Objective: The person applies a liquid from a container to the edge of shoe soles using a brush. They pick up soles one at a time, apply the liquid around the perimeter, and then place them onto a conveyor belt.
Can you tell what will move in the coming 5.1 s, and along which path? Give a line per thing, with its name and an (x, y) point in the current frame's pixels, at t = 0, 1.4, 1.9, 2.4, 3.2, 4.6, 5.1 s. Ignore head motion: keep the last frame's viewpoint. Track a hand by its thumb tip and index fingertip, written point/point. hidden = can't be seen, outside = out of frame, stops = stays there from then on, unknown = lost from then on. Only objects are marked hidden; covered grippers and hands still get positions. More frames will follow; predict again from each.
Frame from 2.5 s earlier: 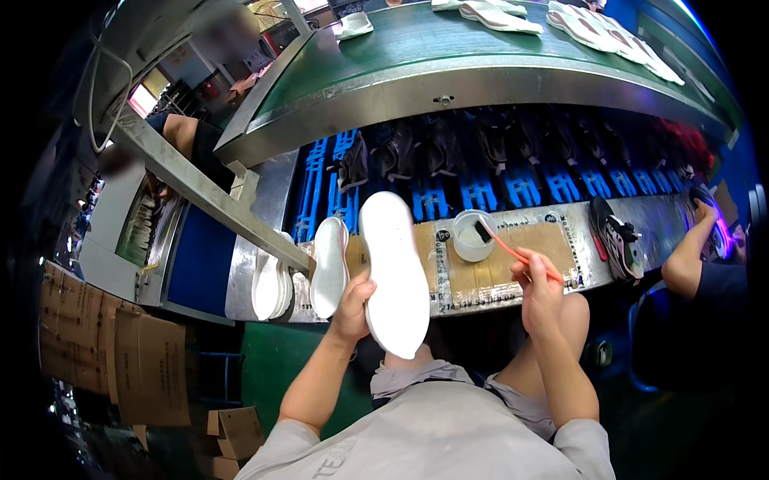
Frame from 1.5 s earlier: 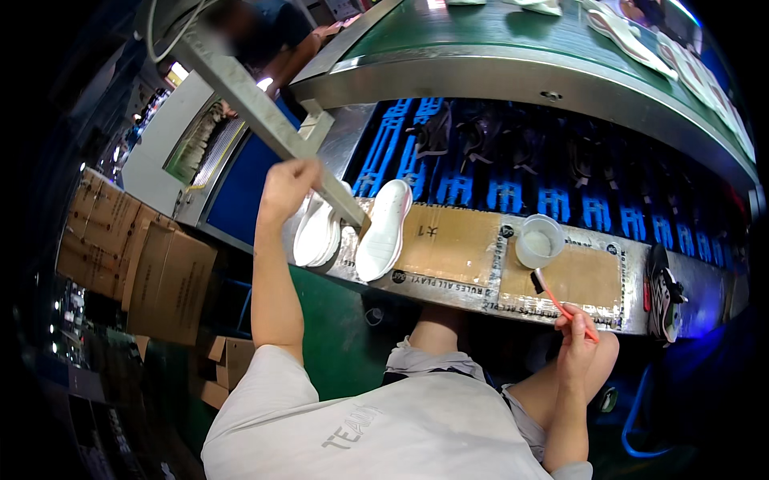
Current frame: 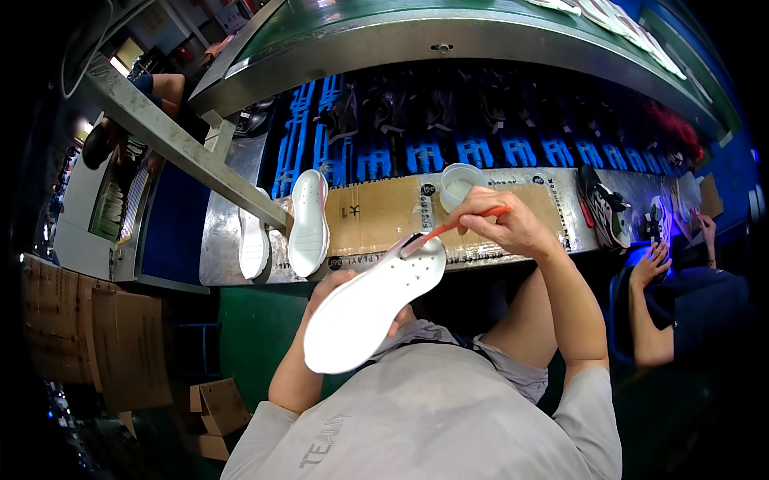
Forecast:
orange-handled brush: (451, 224) (440, 236) (501, 219) (513, 240) (478, 196) (461, 222) (454, 272)
white and pink shoe sole: (370, 305) (373, 203) (378, 248) outside outside stops
white and pink shoe sole: (254, 238) (254, 238) (254, 238) (254, 238) (255, 247) (372, 274) (354, 204)
left hand: (349, 269)/(410, 290) (365, 223)/(356, 179) (353, 267)/(363, 238) outside (258, 237)/(244, 237) (339, 254)/(400, 252) (332, 217)/(343, 174)
right hand: (465, 223)/(452, 224) (459, 220)/(432, 235) (525, 217)/(506, 218) (537, 238)/(519, 238) (499, 194)/(493, 195) (475, 220)/(468, 219) (469, 273)/(457, 270)

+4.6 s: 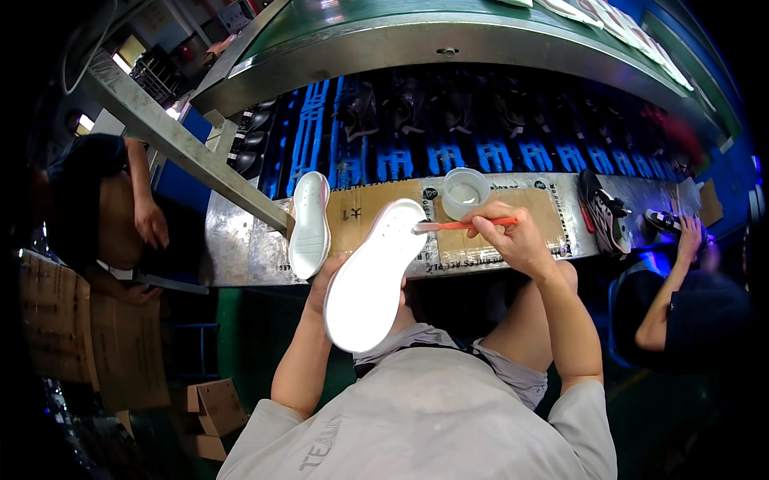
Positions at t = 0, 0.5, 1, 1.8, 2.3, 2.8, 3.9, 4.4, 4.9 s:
orange-handled brush: (463, 224) (455, 275) (440, 235) (514, 233) (504, 258) (494, 191) (442, 239) (447, 243) (441, 295)
white and pink shoe sole: (374, 276) (356, 206) (365, 199) (398, 139) outside stops
white and pink shoe sole: (309, 224) (309, 224) (309, 224) (309, 224) (309, 224) (320, 226) (352, 222) (344, 248) (369, 235)
left hand: (341, 256)/(401, 254) (334, 218)/(345, 175) (385, 251)/(353, 179) (330, 161)/(356, 124) (326, 80)/(331, 71) (322, 239)/(312, 231) (354, 263)/(378, 216) (405, 250)/(367, 189) (394, 217)/(374, 175)
right hand: (477, 222)/(469, 222) (471, 276)/(459, 273) (460, 218)/(432, 234) (535, 234)/(519, 233) (524, 255)/(507, 256) (502, 185)/(497, 185) (455, 244)/(448, 235) (459, 240)/(447, 241) (457, 292)/(443, 292)

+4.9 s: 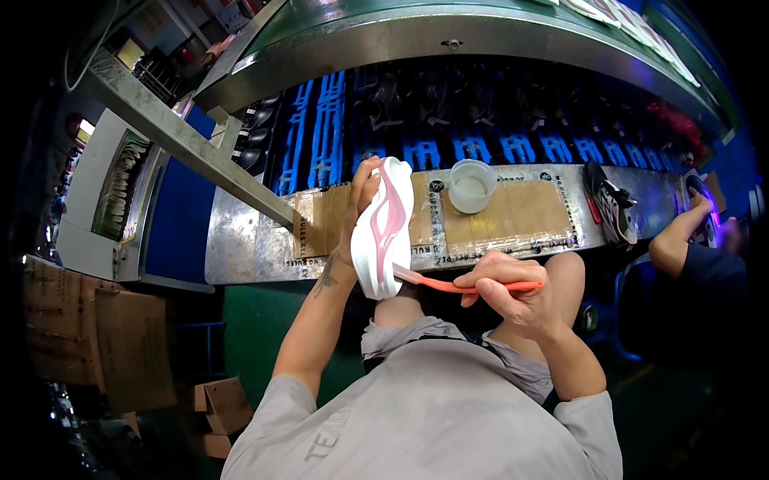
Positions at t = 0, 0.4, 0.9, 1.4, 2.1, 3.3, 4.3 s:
orange-handled brush: (463, 288) (467, 251) (465, 225) (490, 218) (528, 240) (490, 181) (490, 181)
white and pink shoe sole: (383, 228) (388, 228) (365, 236) (380, 224) outside stops
left hand: (408, 210)/(388, 168) (398, 208)/(379, 178) (424, 242)/(393, 179) (358, 225)/(379, 209) outside (438, 230)/(443, 237) (451, 318)/(448, 316)
right hand: (477, 285)/(463, 285) (494, 229)/(455, 251) (474, 220)/(460, 225) (500, 207)/(485, 208) (545, 241)/(531, 239) (539, 248)/(538, 238) (482, 318)/(478, 317)

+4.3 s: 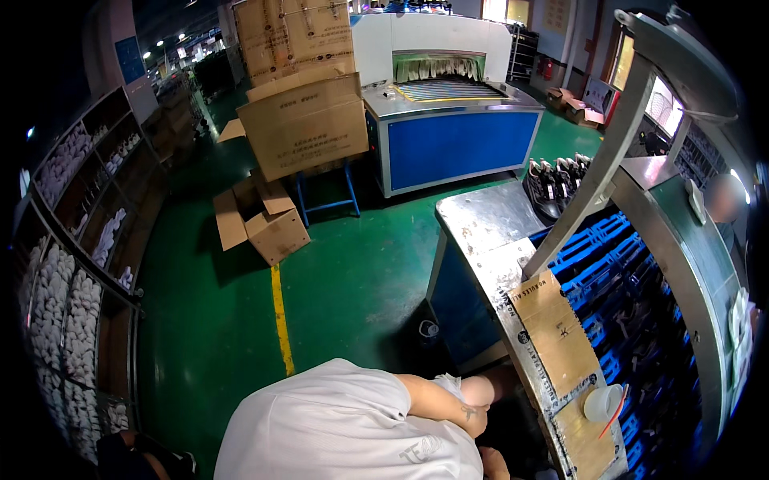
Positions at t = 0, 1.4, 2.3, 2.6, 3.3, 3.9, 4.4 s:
left hand: (469, 436)/(468, 432) (468, 434)/(468, 430) (489, 395)/(469, 377) (491, 394)/(473, 378) (488, 391)/(474, 377) (486, 396)/(470, 383) (488, 398)/(468, 384)
right hand: (476, 460)/(474, 457) (474, 440)/(475, 438) (467, 416)/(467, 415) (474, 417)/(480, 407) (469, 425)/(472, 420) (467, 428)/(464, 427) (469, 437)/(467, 435)

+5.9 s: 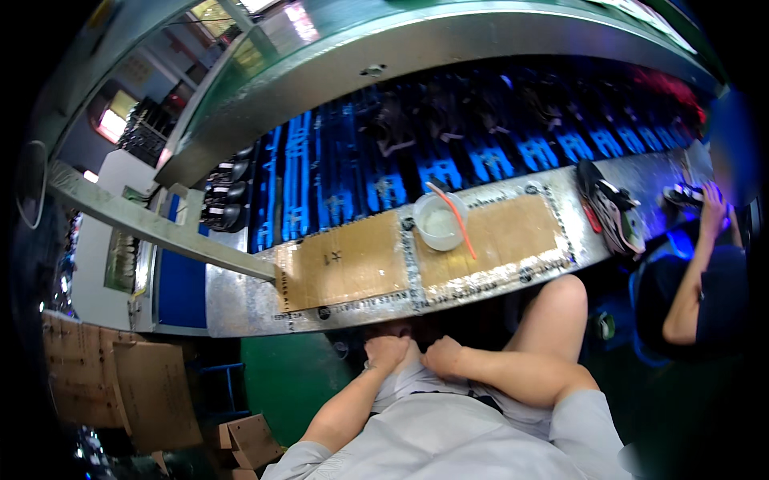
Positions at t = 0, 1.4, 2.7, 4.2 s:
left hand: (408, 334)/(391, 342) (401, 322)/(372, 325) (399, 322)/(371, 326) (404, 331)/(389, 338)
right hand: (432, 365)/(435, 364) (412, 332)/(413, 324) (414, 333)/(408, 327) (449, 350)/(447, 346)

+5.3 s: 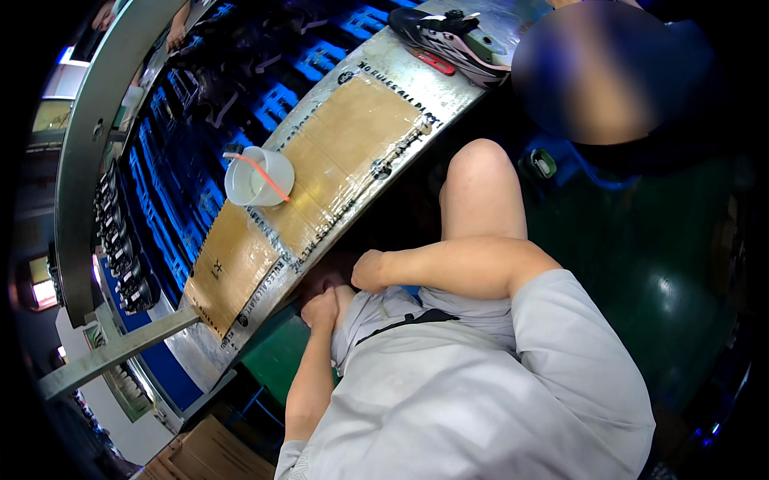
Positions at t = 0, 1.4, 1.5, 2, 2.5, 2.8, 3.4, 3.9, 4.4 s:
left hand: (328, 285)/(322, 301) (327, 281)/(318, 299) (328, 281)/(318, 299) (328, 281)/(317, 299) (328, 282)/(317, 299) (328, 283)/(316, 299) (328, 281)/(316, 298) (332, 296)/(314, 293) (243, 350)/(221, 340)
right hand: (377, 285)/(374, 283) (378, 283)/(372, 279) (377, 282)/(372, 278) (377, 282)/(372, 277) (376, 283)/(371, 278) (377, 282)/(371, 277) (378, 281)/(371, 275) (381, 276)/(376, 272) (322, 173)/(263, 154)

